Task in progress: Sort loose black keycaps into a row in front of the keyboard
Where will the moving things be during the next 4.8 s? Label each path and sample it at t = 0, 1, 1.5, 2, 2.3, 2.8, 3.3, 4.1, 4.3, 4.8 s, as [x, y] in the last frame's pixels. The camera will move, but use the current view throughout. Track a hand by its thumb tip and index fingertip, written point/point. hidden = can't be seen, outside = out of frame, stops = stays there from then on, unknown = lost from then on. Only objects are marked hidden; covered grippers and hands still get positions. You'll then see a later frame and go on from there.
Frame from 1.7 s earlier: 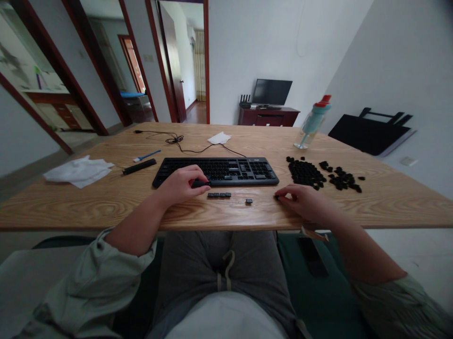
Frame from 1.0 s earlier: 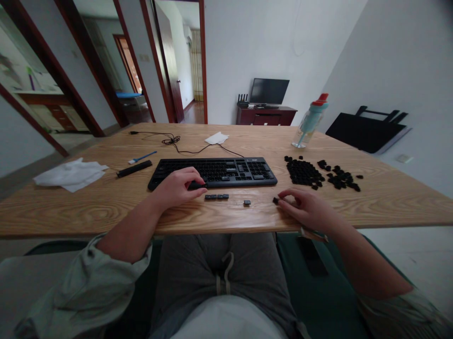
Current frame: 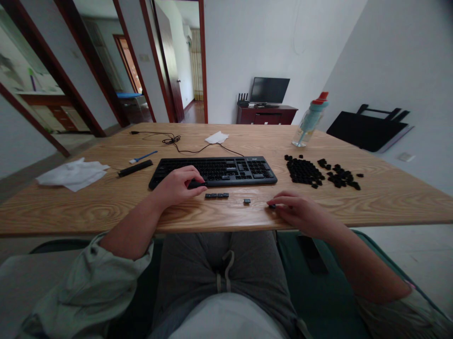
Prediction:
black keycap: [272, 206] [235, 194] [237, 195] [236, 192] [236, 191] [236, 196] [240, 192] [237, 195] stops
right hand: [278, 210]/[267, 207] [234, 200]/[233, 196] [236, 200]/[235, 196] [248, 204]/[242, 196] [245, 201]/[238, 194] [238, 198]/[236, 197] [242, 195]/[240, 193] [238, 198]/[236, 198] [240, 199]/[237, 195] [250, 201]/[249, 203]

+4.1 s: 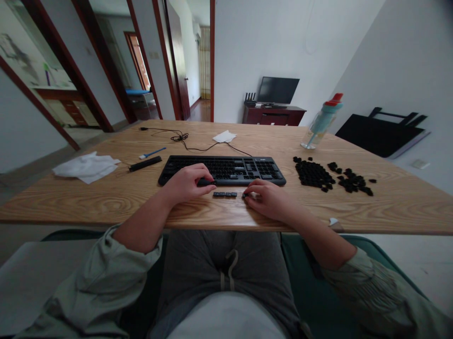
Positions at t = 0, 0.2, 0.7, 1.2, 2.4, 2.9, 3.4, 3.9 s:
black keycap: hidden hidden hidden hidden hidden [219, 188] [255, 194] [253, 194]
left hand: [215, 187]/[212, 185] [215, 187]/[212, 185] [215, 187]/[212, 185] [215, 187]/[212, 184] [215, 187]/[213, 185] [220, 192]/[218, 189] [257, 198]/[255, 196] [256, 199]/[254, 195]
right hand: [247, 198]/[244, 197] [248, 198]/[245, 194] [259, 202]/[257, 203] [264, 191]/[260, 192] [264, 200]/[261, 197] [257, 200]/[252, 194] [266, 201]/[260, 191] [259, 200]/[256, 196]

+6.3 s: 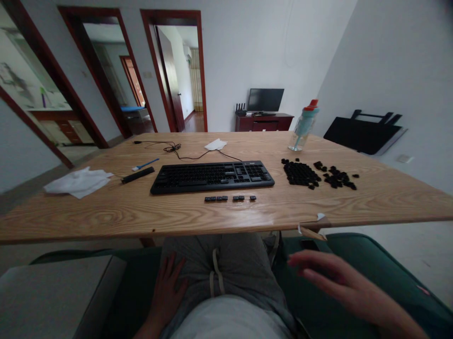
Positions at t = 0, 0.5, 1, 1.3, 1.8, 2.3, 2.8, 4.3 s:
black keycap: hidden [354, 186] [321, 194] [262, 197] [242, 169] [230, 174] hidden [225, 199]
right hand: [305, 272]/[291, 259] [350, 190]/[349, 186] [323, 190]/[321, 192] [262, 189]/[258, 192] [248, 161]/[251, 166] [238, 179]/[236, 175] [238, 189]/[233, 185] [231, 202]/[227, 198]

